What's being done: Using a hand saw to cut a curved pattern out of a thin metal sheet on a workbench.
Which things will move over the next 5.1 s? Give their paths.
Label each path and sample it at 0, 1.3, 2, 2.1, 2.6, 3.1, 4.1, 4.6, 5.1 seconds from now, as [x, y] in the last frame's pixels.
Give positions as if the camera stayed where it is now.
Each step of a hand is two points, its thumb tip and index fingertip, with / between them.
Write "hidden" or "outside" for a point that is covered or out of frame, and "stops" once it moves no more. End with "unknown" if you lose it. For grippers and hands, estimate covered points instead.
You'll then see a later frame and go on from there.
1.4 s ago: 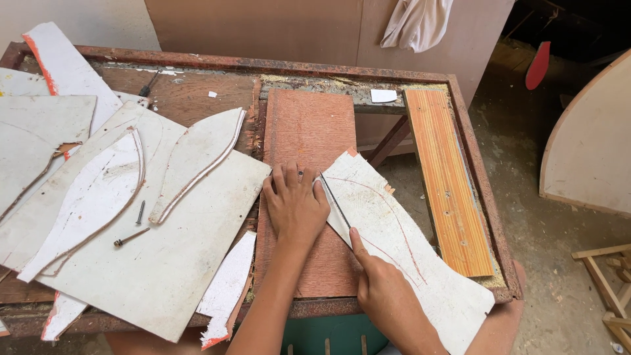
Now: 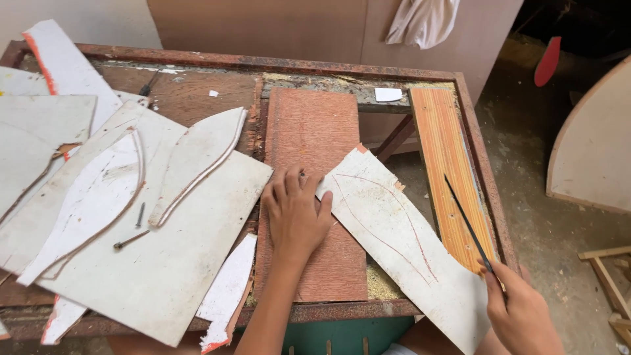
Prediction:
hand saw with red and black handle: [483, 255] [466, 218] [383, 225] [382, 227] [386, 220] [389, 223] [388, 219] [389, 213] [407, 211]
white sheet with red leaf outline: [406, 247] [350, 260] [322, 269] [322, 270] [322, 269] [322, 270] [321, 275] stops
left hand: [327, 195]/[319, 179] [392, 251]/[390, 196] [373, 238]/[363, 198] [368, 234]/[360, 199] [361, 232]/[357, 199] [362, 231]/[358, 199] [361, 230]/[356, 198] [360, 231]/[356, 202] [360, 231]/[356, 203]
right hand: [489, 279]/[476, 264] [471, 237]/[453, 222] [401, 264]/[387, 225] [401, 265]/[386, 225] [412, 259]/[392, 222] [414, 259]/[394, 222] [415, 263]/[393, 223] [422, 246]/[395, 216] [441, 242]/[415, 212]

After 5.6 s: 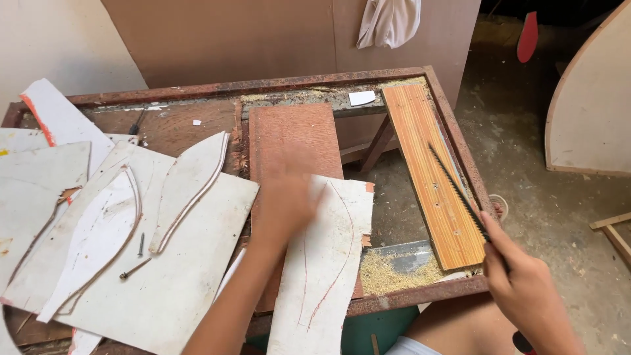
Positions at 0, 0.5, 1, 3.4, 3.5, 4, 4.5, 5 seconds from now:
hand saw with red and black handle: [482, 230] [545, 259] [546, 274] [395, 270] [367, 251] [356, 264] [394, 268] [396, 274]
white sheet with red leaf outline: [321, 271] [321, 271] [313, 279] [346, 270] [349, 269] [375, 252] [401, 269] [406, 272]
left hand: [321, 191]/[314, 169] [280, 258]/[278, 269] outside/[271, 354] [291, 213]/[276, 187] [290, 212]/[278, 194] [298, 206]/[288, 200] [347, 209]/[341, 198] [353, 211]/[345, 187]
right hand: [489, 254]/[482, 214] [550, 282]/[545, 248] [546, 296]/[542, 262] [391, 304]/[383, 275] [381, 295]/[373, 265] [372, 307]/[367, 266] [409, 315]/[408, 275] [407, 320]/[409, 278]

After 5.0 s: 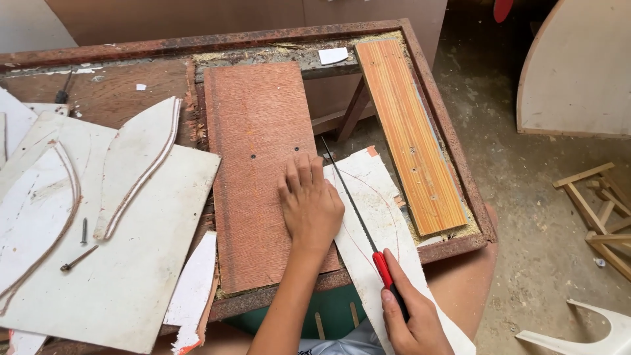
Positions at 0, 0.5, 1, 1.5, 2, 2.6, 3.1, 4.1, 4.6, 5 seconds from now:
hand saw with red and black handle: [374, 248] [365, 245] [363, 237] [355, 225] [347, 204] [353, 219] [349, 204] stops
right hand: [386, 294]/[387, 251] [375, 291]/[376, 249] [373, 282]/[374, 241] [364, 266]/[363, 225] [354, 243]/[353, 207] [362, 255]/[360, 216] [357, 244]/[359, 206] [363, 249]/[364, 214] stops

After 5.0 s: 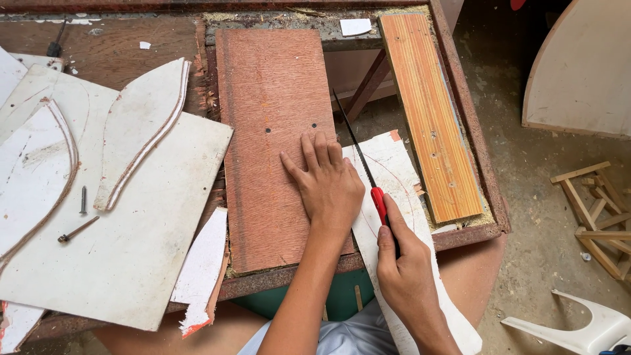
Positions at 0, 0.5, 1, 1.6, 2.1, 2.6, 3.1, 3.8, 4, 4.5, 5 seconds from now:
hand saw with red and black handle: [373, 182] [372, 187] [375, 186] [362, 155] [380, 175] [385, 196] [404, 209] [394, 210] [396, 209] [395, 213] [383, 198]
white sheet with red leaf outline: [410, 225] [407, 225] [410, 222] [422, 233] [407, 234] [414, 226] [401, 231] [402, 231] [402, 231] [402, 229] [406, 227]
right hand: [384, 231]/[386, 195] [383, 237]/[385, 199] [388, 240]/[391, 201] [374, 189]/[370, 157] [396, 224]/[393, 184] [401, 251]/[400, 209] [431, 271]/[424, 223] [413, 265]/[412, 224] [416, 264]/[415, 223] [417, 270]/[415, 228] [399, 252]/[398, 209]

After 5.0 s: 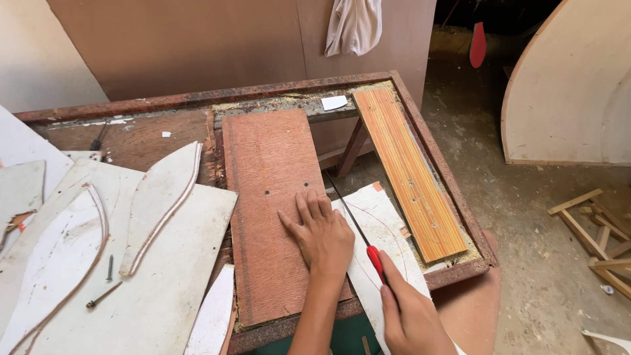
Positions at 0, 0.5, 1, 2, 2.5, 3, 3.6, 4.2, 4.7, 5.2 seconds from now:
hand saw with red and black handle: [367, 243] [362, 235] [348, 202] [376, 246] [380, 245] [374, 251] [356, 233] [352, 223] [358, 227] [358, 225]
left hand: [338, 211]/[324, 199] [338, 212]/[322, 197] [339, 216]/[327, 203] [336, 210]/[324, 194] [334, 212]/[324, 198] [333, 213]/[320, 198] [332, 211]/[320, 196] [331, 210]/[321, 197] [334, 217]/[322, 198] [367, 261]/[330, 202]
right hand: [387, 291]/[381, 251] [376, 280]/[370, 242] [360, 227]/[355, 204] [398, 291]/[393, 253] [403, 293]/[398, 256] [396, 299]/[390, 260] [370, 277]/[363, 240] [368, 262]/[359, 228] [378, 263]/[367, 231] [374, 266]/[370, 232]

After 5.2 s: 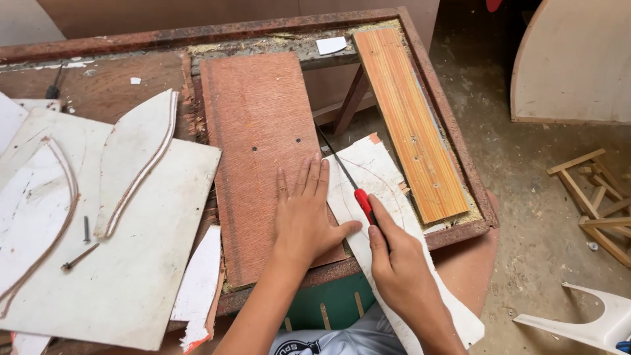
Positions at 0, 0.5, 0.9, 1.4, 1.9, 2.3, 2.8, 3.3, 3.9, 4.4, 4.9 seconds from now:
hand saw with red and black handle: [355, 185] [376, 210] [364, 193] [362, 198] [382, 185] [381, 190] [370, 197] [373, 201] [365, 194] [370, 201] [357, 144]
white sheet with red leaf outline: [400, 224] [393, 242] [383, 239] [400, 229] [393, 222] [393, 222] [401, 217] [401, 217] [404, 222] stops
left hand: [363, 223]/[324, 159] [366, 251]/[327, 162] [367, 259]/[325, 164] [364, 265]/[325, 167] [364, 247]/[322, 155] stops
right hand: [372, 230]/[368, 193] [400, 257]/[391, 215] [392, 240]/[380, 201] [389, 246]/[381, 211] [407, 230]/[397, 194] [406, 242]/[395, 205] [394, 249]/[386, 206] [397, 252]/[389, 211] [386, 241]/[374, 201] [389, 249]/[378, 206] [379, 194]/[371, 158]

